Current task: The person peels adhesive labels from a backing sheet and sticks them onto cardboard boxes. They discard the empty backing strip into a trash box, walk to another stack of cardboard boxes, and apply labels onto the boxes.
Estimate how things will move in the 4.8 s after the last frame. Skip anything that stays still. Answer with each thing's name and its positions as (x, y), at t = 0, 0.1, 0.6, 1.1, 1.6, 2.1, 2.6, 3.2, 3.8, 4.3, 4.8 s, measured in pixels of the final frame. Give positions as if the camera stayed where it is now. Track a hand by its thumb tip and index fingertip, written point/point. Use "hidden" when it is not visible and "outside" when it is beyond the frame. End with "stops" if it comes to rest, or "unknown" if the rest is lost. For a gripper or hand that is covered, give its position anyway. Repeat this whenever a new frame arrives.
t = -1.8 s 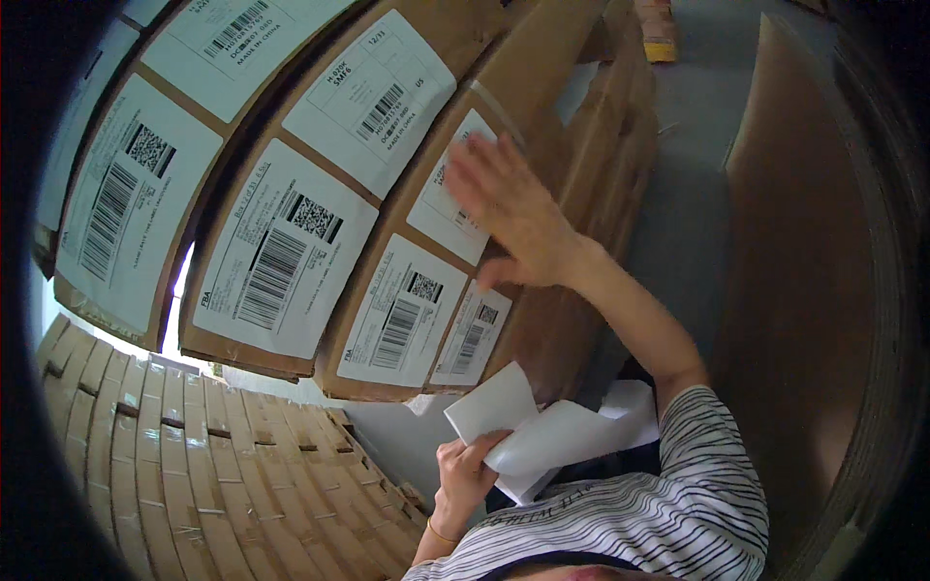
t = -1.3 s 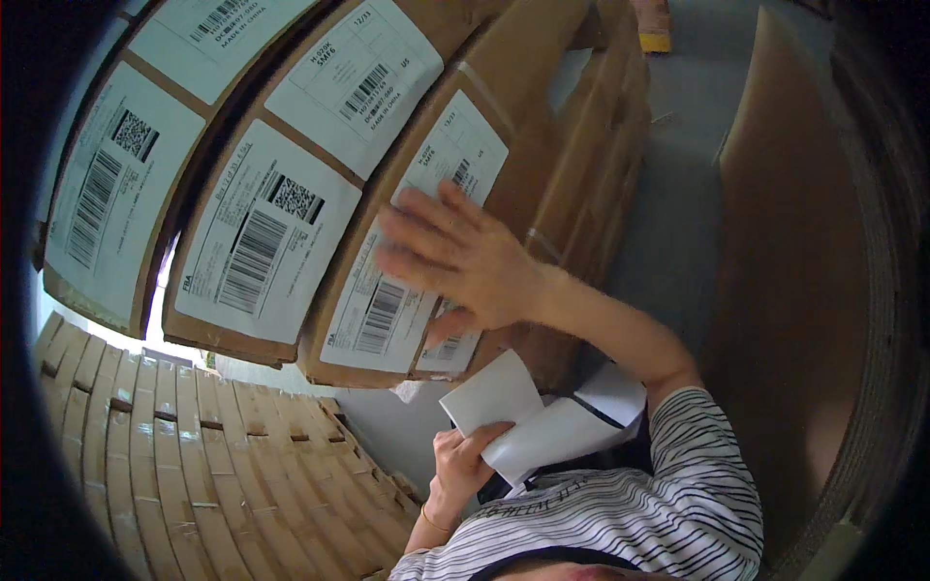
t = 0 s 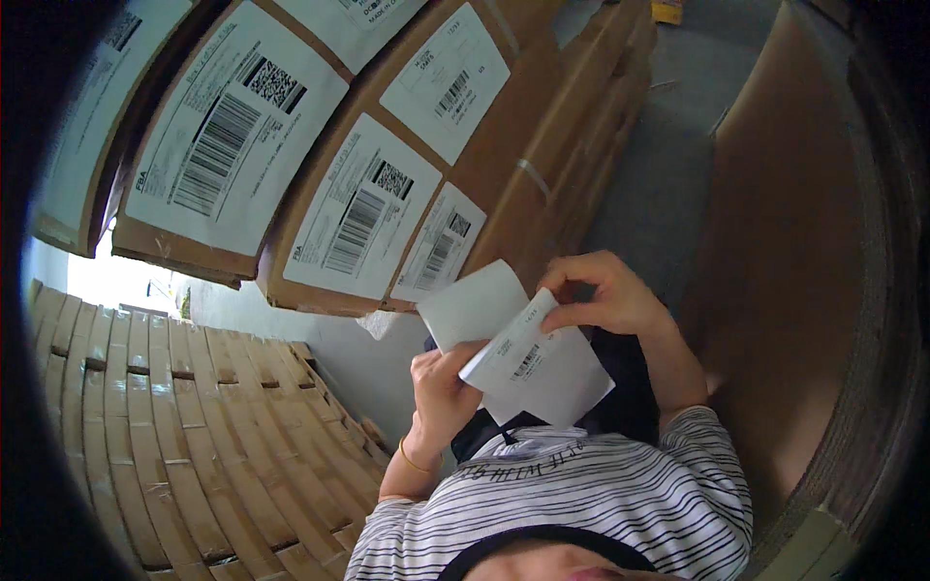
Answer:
white barcode label: (526, 360) (518, 350) (528, 375) (510, 166) (494, 161) (484, 160) (485, 148) (485, 148) (485, 148) (485, 148) hidden
long strip of barcode labels: (497, 327) (499, 333) (499, 356) (522, 388) (518, 389) (516, 388) (513, 392) (521, 394) (555, 360) (355, 291) hidden
left hand: (485, 364)/(491, 346) (484, 373)/(493, 353) (473, 390)/(484, 367) (483, 405)/(489, 383) (481, 409)/(488, 384) (477, 402)/(486, 380) (472, 408)/(481, 384) (484, 406)/(499, 388) (505, 357)/(525, 332) (283, 410)/(325, 351) unknown
right hand: (548, 334)/(542, 305) (545, 330)/(540, 305) (563, 316)/(557, 303) (516, 161)/(536, 106) (498, 160)/(520, 99) (488, 160)/(512, 95) (511, 199)/(535, 124) (509, 171)/(579, 85) (539, 135)/(560, 111) (414, 359)/(431, 378) unknown

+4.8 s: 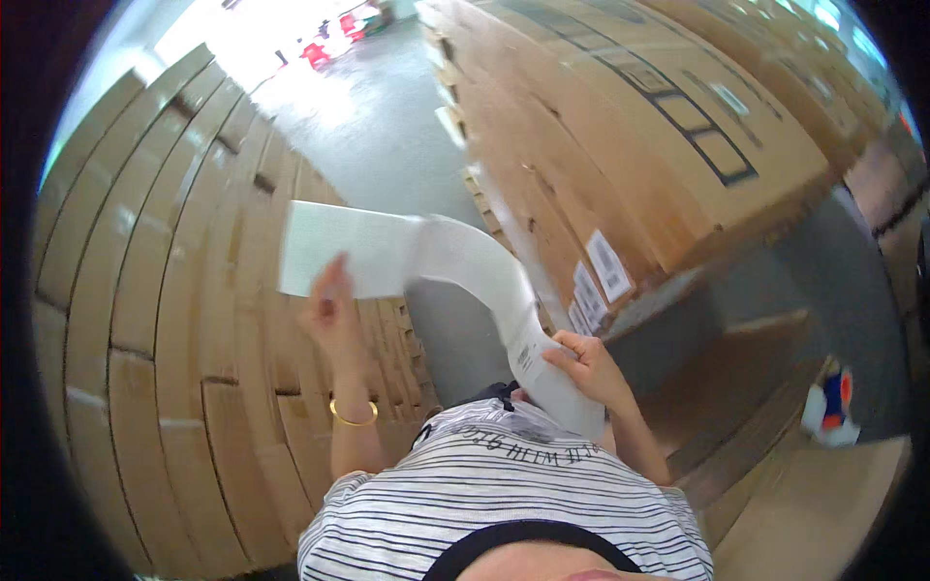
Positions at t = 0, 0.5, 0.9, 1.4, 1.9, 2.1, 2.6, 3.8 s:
long strip of barcode labels: (429, 250) (320, 266) (280, 174) (294, 103) (314, 62) (315, 58) (323, 64) (250, 90)
torn empty backing strip: hidden hidden hidden hidden hidden hidden (398, 83) (368, 59)
left hand: (342, 279)/(341, 263) (177, 259)/(167, 258) (167, 162)/(158, 164) (233, 71)/(220, 73) (256, 39)/(249, 39) (252, 42)/(245, 44) (250, 44)/(246, 46) (241, 89)/(240, 89)
right hand: (546, 354)/(547, 354) (509, 264)/(510, 278) (428, 191)/(431, 202) (416, 131)/(415, 139) (398, 88)/(398, 96) (387, 75)/(387, 79) (419, 57)/(415, 60) (354, 50)/(355, 50)

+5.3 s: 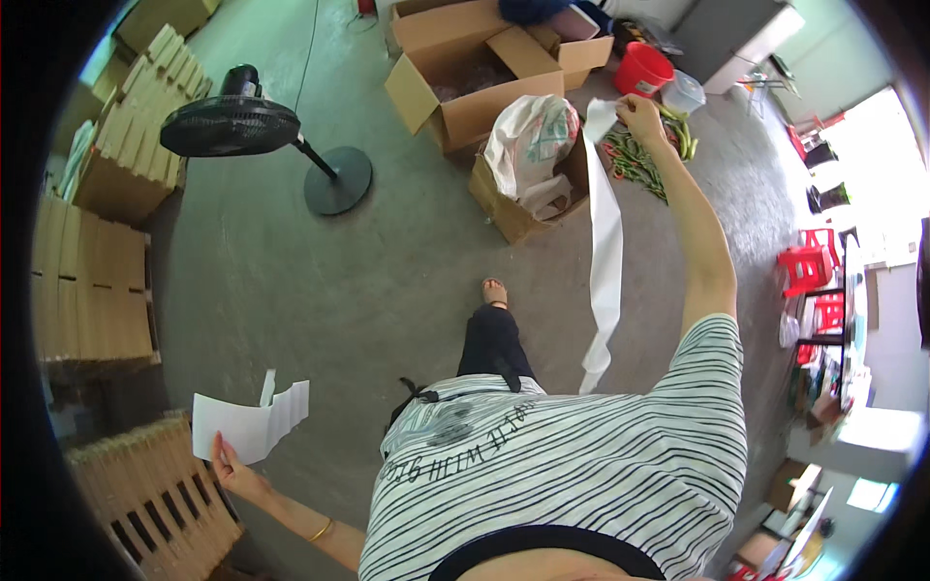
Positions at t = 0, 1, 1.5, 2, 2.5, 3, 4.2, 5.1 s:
long strip of barcode labels: (250, 424) (287, 343) (291, 342) (318, 412) (342, 464) (369, 572) outside outside
torn empty backing strip: (604, 247) (542, 70) (540, 240) (542, 125) (550, 188) hidden hidden hidden
left hand: (221, 448)/(216, 437) (231, 362)/(227, 353) (247, 356)/(246, 347) (282, 441)/(273, 434) (324, 496)/(319, 492) outside outside outside
right hand: (612, 112)/(613, 109) (590, 68)/(589, 73) (615, 264)/(615, 269) (597, 121)/(599, 124) (551, 151)/(560, 134) (364, 376)/(338, 372) outside outside

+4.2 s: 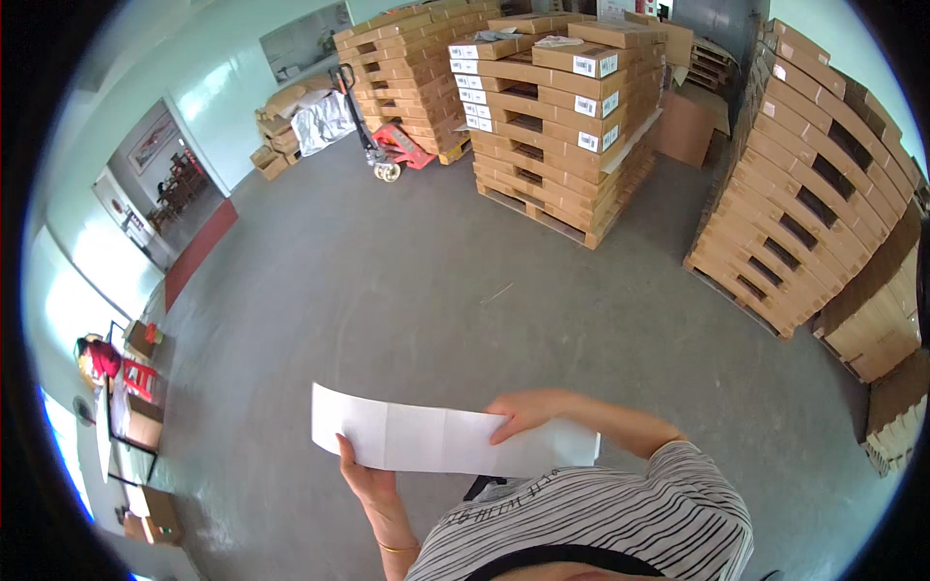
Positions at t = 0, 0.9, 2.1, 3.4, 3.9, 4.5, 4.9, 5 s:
long strip of barcode labels: (443, 439) (395, 179) (450, 67) (475, 1) (530, 24) (514, 18) stops
strip of QR-code shipping labels: (494, 35) (494, 35) (494, 35) (497, 4) (486, 59) (489, 32) (454, 56) (447, 63)
left hand: (336, 433)/(350, 412) (310, 170)/(315, 176) (437, 64)/(441, 57) outside (522, 28)/(527, 20) (471, 41)/(471, 32) (450, 62)/(461, 64) (445, 64)/(457, 68)
right hand: (493, 442)/(491, 434) (458, 166)/(454, 174) (459, 56)/(454, 59) (518, 6)/(526, 6) (496, 47)/(508, 48) (493, 22)/(496, 20) (458, 37)/(456, 38) (448, 42)/(445, 44)

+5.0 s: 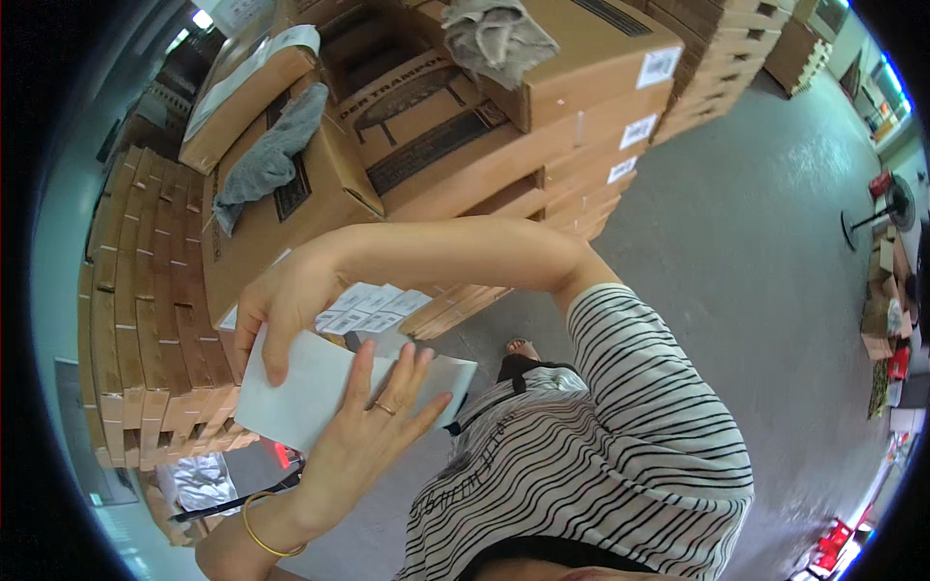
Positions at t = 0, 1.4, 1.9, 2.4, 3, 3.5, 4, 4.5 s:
strip of QR-code shipping labels: (334, 389) (550, 580) outside outside outside outside outside outside
left hand: (401, 429)/(446, 393) outside/(433, 576) outside unknown
right hand: (278, 385)/(260, 387) (640, 534)/(620, 520) (697, 534)/(682, 527) (697, 568)/(680, 564) (699, 576)/(681, 575) (699, 575)/(683, 574) (647, 564)/(626, 562) outside

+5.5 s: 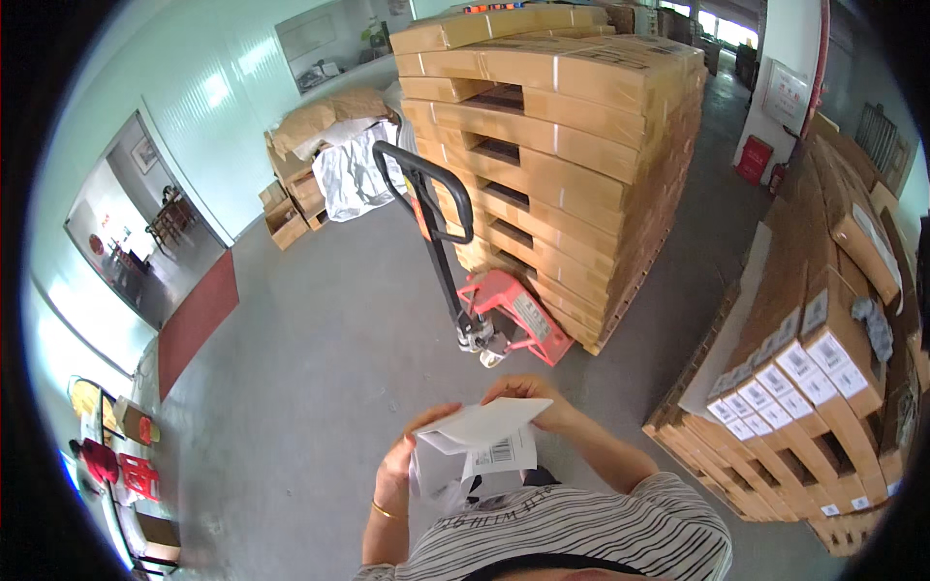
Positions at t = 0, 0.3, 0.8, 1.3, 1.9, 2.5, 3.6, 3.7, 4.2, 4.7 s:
strip of QR-code shipping labels: (472, 447) (407, 408) (304, 316) (341, 294) (562, 205) (575, 137) (586, 25) (585, 30) stops
left hand: (406, 438)/(451, 410) (364, 422)/(390, 399) (291, 319)/(304, 313) (325, 287)/(330, 283) (478, 201)/(437, 184) (574, 164)/(568, 141) (589, 10)/(605, 4) (589, 18)/(606, 12) (595, 25)/(604, 18) (593, 25)/(602, 17)
right hand: (495, 409)/(483, 403) (411, 371)/(404, 370) (312, 296)/(310, 296) (365, 286)/(366, 283) (656, 214)/(650, 211) (609, 139)/(603, 128) (642, 97)/(635, 92) (643, 94)/(636, 91) (648, 89)/(637, 83) (648, 86)/(636, 80)

